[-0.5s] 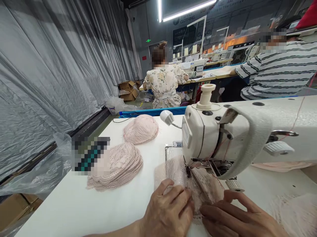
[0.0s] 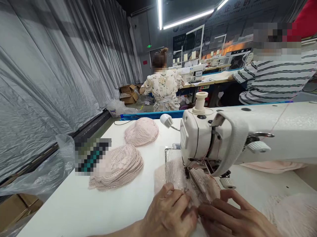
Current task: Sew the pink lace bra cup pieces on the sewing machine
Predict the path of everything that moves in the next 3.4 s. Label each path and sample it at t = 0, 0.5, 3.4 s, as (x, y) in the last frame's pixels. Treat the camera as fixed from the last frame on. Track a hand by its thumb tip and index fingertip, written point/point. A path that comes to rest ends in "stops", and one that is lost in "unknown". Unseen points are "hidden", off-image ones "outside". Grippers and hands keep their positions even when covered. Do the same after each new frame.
pink lace bra cup piece: (188, 184) (183, 176) (160, 185)
left hand: (194, 207)/(192, 209) (190, 194)/(189, 194) outside/(168, 210)

